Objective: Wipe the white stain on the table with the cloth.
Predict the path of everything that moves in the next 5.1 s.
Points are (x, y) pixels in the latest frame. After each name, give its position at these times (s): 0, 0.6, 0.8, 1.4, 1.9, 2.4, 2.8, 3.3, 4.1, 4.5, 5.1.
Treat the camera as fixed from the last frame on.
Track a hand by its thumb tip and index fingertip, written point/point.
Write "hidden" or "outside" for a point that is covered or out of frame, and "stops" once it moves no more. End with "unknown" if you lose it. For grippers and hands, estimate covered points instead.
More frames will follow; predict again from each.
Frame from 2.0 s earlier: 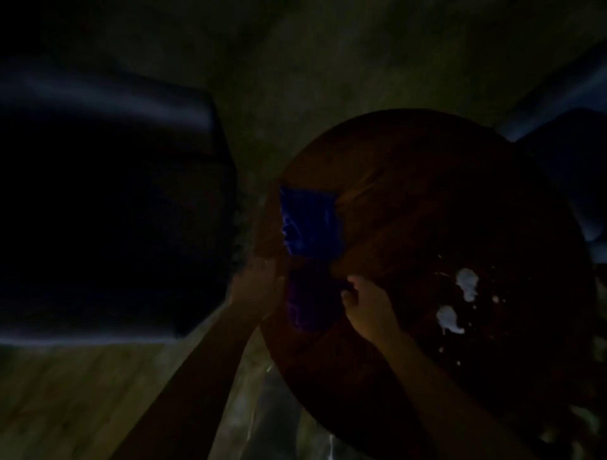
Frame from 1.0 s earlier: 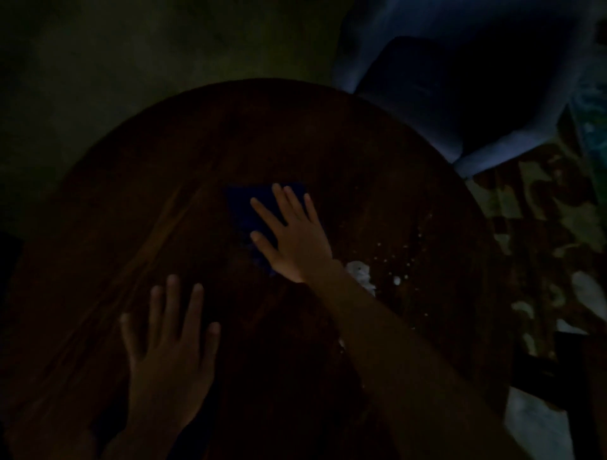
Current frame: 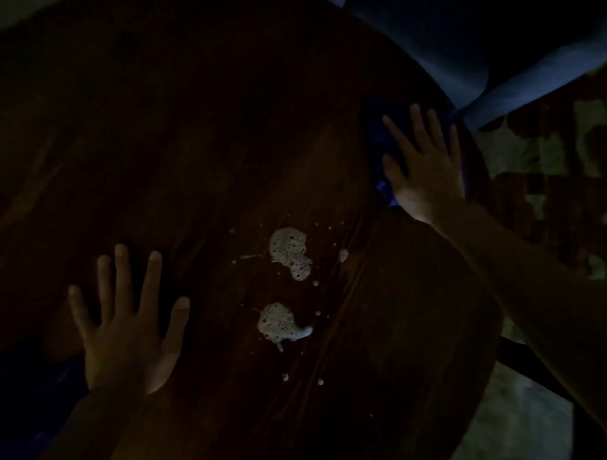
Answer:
blue square cloth: (413, 154) (397, 156) (290, 242) (264, 293) (255, 239) (395, 175) (394, 184) (372, 292) (360, 225) (285, 343) (386, 381)
left hand: (186, 290)/(152, 251) (165, 293)/(131, 248) (168, 297)/(143, 253) (154, 297)/(131, 257) (153, 294)/(134, 257) (159, 294)/(137, 255) (162, 291)/(149, 251) (156, 291)/(143, 254) (153, 293)/(134, 256) (158, 292)/(137, 255) (132, 279)/(113, 246)
right hand: (384, 155)/(388, 115) (367, 149)/(378, 109) (282, 269)/(253, 235) (277, 326)/(233, 308) (254, 263)/(224, 230) (367, 175)/(368, 133) (386, 193)/(375, 155) (375, 314)/(349, 276) (326, 225)/(327, 184) (292, 371)/(252, 345) (368, 398)/(361, 352)

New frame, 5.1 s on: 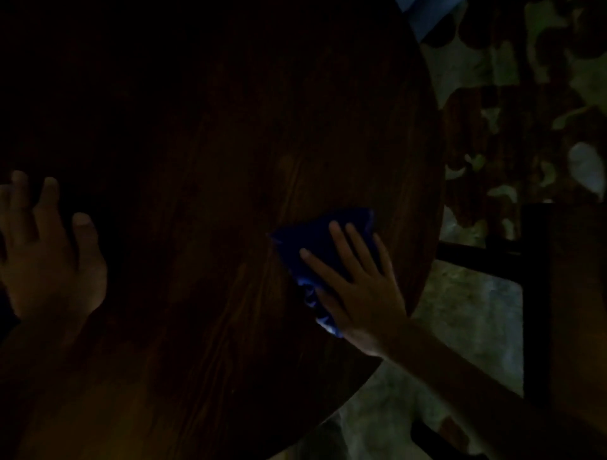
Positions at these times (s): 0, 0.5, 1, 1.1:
blue square cloth: (332, 266) (260, 358) (271, 340) (335, 315)
left hand: (62, 223)/(31, 192) (77, 220)/(43, 184) (74, 209)/(35, 167) (80, 214)/(44, 180)
right hand: (318, 286)/(307, 248) (273, 392)/(227, 367) (275, 374)/(233, 346) (347, 343)/(307, 317)

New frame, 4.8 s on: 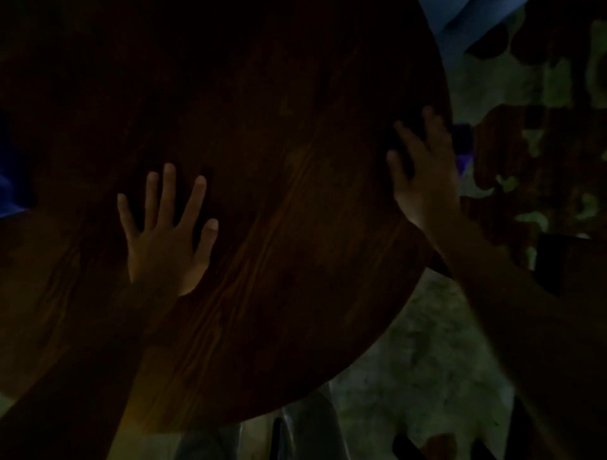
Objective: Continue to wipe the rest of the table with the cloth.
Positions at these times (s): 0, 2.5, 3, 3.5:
crumpled purple cloth: (438, 154) (208, 134) (319, 172) (436, 212)
left hand: (213, 218)/(194, 176) (86, 260)/(78, 221) (86, 261)/(74, 226) (79, 273)/(72, 233)
right hand: (388, 150)/(393, 121) (144, 160)/(129, 137) unknown

